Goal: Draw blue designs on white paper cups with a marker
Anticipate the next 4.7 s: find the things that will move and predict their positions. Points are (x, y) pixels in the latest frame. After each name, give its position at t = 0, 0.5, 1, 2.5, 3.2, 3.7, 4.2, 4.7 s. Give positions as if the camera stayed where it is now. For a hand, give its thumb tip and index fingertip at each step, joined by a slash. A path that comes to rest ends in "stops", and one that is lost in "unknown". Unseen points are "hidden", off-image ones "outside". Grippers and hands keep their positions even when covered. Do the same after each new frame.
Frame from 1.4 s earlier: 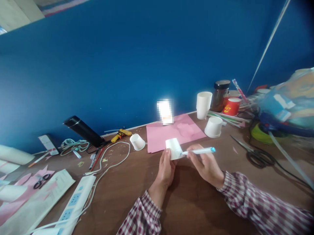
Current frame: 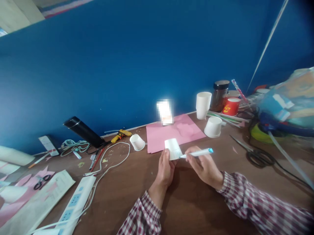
white marker with blue end: (197, 153) (203, 150) (202, 154) (198, 155) stops
right hand: (189, 154)/(187, 157) (192, 150)/(191, 151) (190, 154)/(188, 154) (189, 153)/(187, 154) (188, 154)/(187, 156) stops

